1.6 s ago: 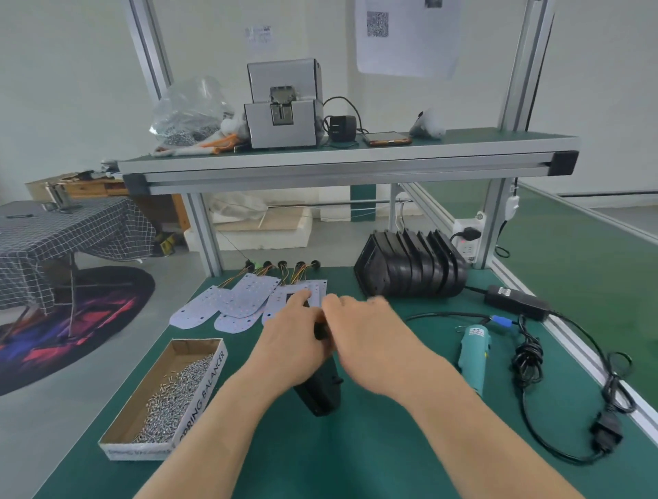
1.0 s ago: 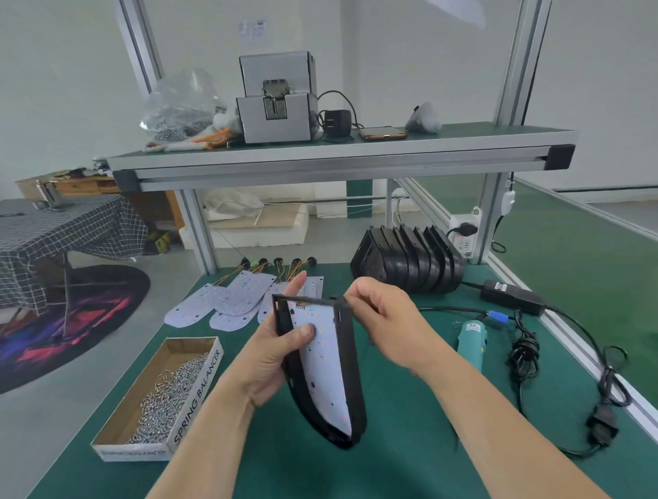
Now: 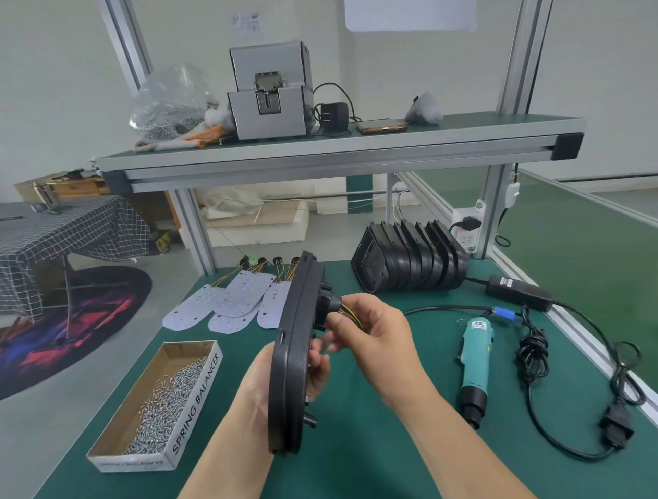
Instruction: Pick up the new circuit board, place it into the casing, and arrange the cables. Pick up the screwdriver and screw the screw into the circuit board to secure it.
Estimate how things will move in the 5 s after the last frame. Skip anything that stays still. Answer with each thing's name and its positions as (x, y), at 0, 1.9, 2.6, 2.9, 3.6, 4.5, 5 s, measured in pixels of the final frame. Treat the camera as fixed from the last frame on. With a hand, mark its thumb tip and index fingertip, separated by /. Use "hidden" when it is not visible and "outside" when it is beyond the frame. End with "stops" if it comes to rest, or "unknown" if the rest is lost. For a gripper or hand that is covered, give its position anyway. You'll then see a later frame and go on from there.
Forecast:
black casing with white circuit board and cable: (295, 352) (339, 378) (363, 393) (371, 383) (381, 401) (363, 399) (359, 400)
left hand: (317, 346)/(318, 340) (340, 346)/(344, 345) (350, 353)/(336, 325) (355, 384)/(347, 377) (358, 399)/(351, 398) (336, 355)/(327, 353) (171, 397)/(184, 399)
right hand: (331, 316)/(329, 316) (356, 328)/(347, 305) (363, 351)/(362, 328) (372, 387)/(366, 333) (375, 402)/(367, 369) (383, 384)/(386, 383) (380, 382)/(384, 387)

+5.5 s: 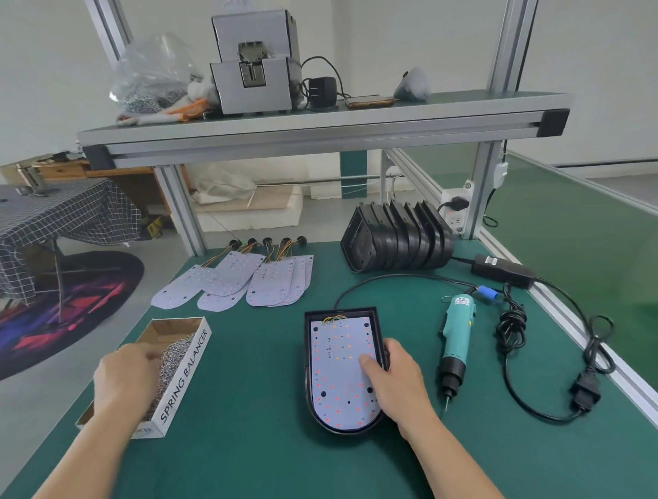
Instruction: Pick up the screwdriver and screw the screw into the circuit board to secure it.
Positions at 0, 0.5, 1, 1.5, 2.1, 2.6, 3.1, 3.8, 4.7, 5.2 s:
black casing with white circuit board and cable: (343, 369) (343, 369) (356, 373) stops
teal electric screwdriver: (455, 343) (455, 343) (455, 331) (462, 309) (454, 265) (437, 266) (433, 267) (439, 268) (436, 265) (425, 246)
few small silver screws: hidden hidden (341, 361) (344, 355) (354, 337) (352, 336) (355, 338) (353, 337) (348, 335) hidden
left hand: (150, 363)/(165, 358) (326, 321)/(333, 317) (357, 334)/(361, 333) (357, 335)/(364, 333) (356, 336)/(359, 337) (351, 338)/(355, 336) (353, 340)/(354, 339) (352, 337)/(359, 335) (353, 342)/(354, 330) (354, 339)/(351, 322)
right hand: (365, 355)/(369, 358) (363, 356)/(370, 361) (432, 320)/(468, 313) (441, 299)/(444, 296) (437, 239)/(449, 250) (417, 243)/(428, 261) (411, 247)/(419, 263) (419, 244)/(427, 260) (417, 243)/(424, 257) (400, 229)/(408, 246)

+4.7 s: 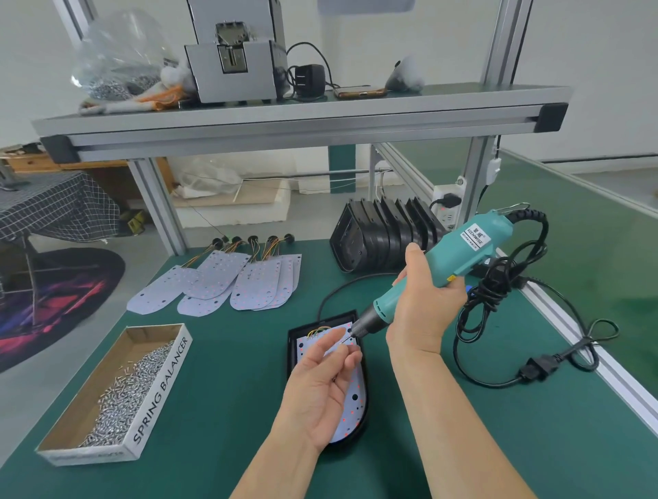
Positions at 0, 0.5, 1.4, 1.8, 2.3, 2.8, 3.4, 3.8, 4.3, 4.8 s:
black casing with white circuit board and cable: (354, 385) (347, 382) (368, 383) (369, 380) (367, 386) (338, 410) stops
teal electric screwdriver: (435, 272) (424, 252) (399, 262) (401, 264) (448, 260) (458, 301) (467, 307) (470, 305) (467, 306) (459, 294)
few small silver screws: (339, 345) hidden hidden hidden hidden hidden (341, 366) (346, 364) (349, 363) hidden
left hand: (345, 351)/(345, 337) (345, 347)/(341, 328) (362, 352)/(348, 350) (361, 352)/(350, 352) (361, 356)/(349, 349) (326, 370)/(337, 360) (339, 359)/(342, 364) (344, 362)/(346, 367) (346, 361)/(346, 366) (252, 330)/(299, 361)
right hand: (412, 245)/(420, 261) (394, 231)/(403, 250) (371, 251)/(386, 270) (372, 255)/(389, 274) (419, 234)/(422, 248) (433, 266)/(447, 281) (436, 273)/(449, 289) (441, 271)/(453, 287) (438, 272)/(450, 288) (425, 263)/(438, 279)

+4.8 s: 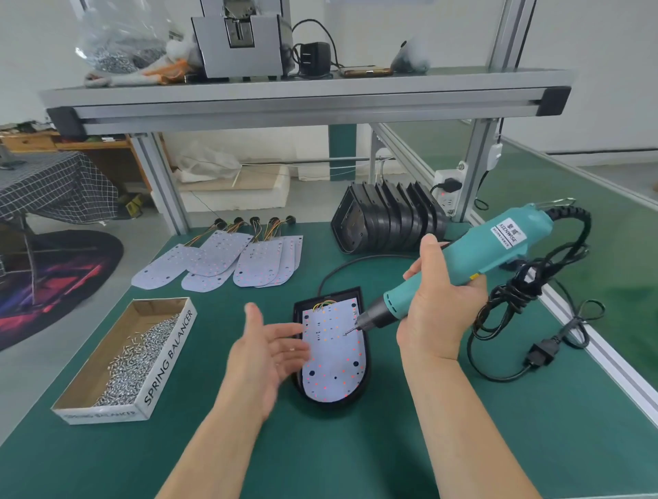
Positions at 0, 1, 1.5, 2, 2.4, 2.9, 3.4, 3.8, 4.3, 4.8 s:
teal electric screwdriver: (458, 265) (405, 282) (400, 282) (398, 281) (388, 283) (413, 251) (415, 240) (415, 231) (411, 233) (409, 235)
left hand: (257, 302)/(301, 333) (341, 353)/(321, 353) (341, 354)/(329, 354) (343, 354)/(327, 355) (345, 351)/(326, 351) (297, 320)/(288, 343) (299, 306)/(305, 312) (303, 297)/(304, 305) (306, 300)/(306, 304) (300, 290)/(306, 303)
right hand: (427, 237)/(438, 251) (368, 272)/(377, 290) (363, 273)/(374, 290) (361, 273)/(372, 289) (352, 279)/(369, 300) (374, 236)/(382, 253) (382, 218)/(392, 235) (381, 210)/(391, 229) (376, 212)/(385, 229) (374, 215)/(383, 230)

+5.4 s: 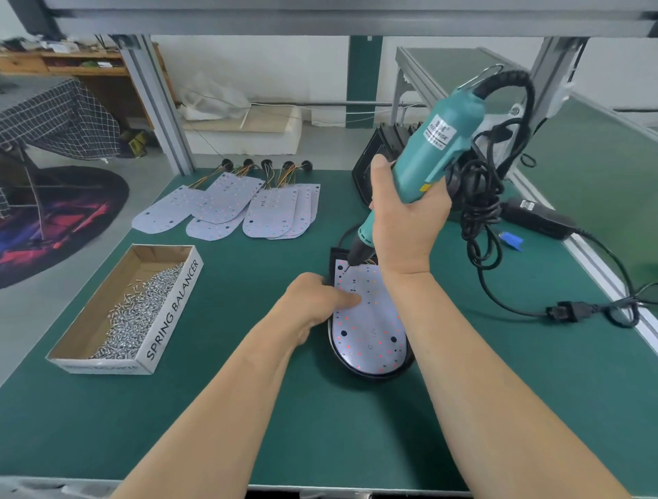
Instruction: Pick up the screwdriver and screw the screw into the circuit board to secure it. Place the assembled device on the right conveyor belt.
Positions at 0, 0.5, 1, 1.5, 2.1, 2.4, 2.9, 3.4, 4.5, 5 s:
black casing with white circuit board and cable: (367, 314) (368, 314) (368, 315) (372, 316) (374, 317) (375, 315) (373, 300) (381, 302) outside outside
teal electric screwdriver: (418, 173) (403, 174) (391, 172) (438, 158) (507, 281) (492, 308) (498, 296) stops
left hand: (357, 302)/(347, 300) (359, 302)/(357, 294) (358, 301)/(358, 292) (359, 301)/(357, 293) (353, 303)/(353, 298) (352, 300)/(352, 296) (351, 293)/(350, 290) (351, 281)/(344, 300) unknown
right hand: (380, 157)/(394, 179) (367, 163)/(380, 187) (354, 166)/(371, 189) (387, 145)/(395, 172) (494, 253)/(533, 255) (498, 276)/(530, 233) (452, 241)/(450, 229) (379, 290)/(391, 292) outside unknown

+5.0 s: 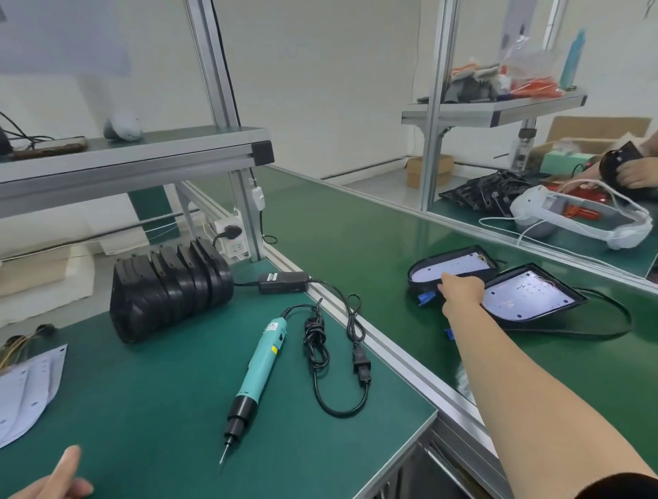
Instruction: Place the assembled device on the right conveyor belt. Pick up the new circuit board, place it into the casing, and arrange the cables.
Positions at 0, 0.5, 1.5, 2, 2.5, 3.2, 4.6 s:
black casing with white circuit board and cable: (425, 272) (456, 273) (424, 273) hidden hidden hidden hidden
empty black plastic casing: (132, 302) (132, 302) (132, 302) (136, 305) (128, 314) (127, 334) (96, 443)

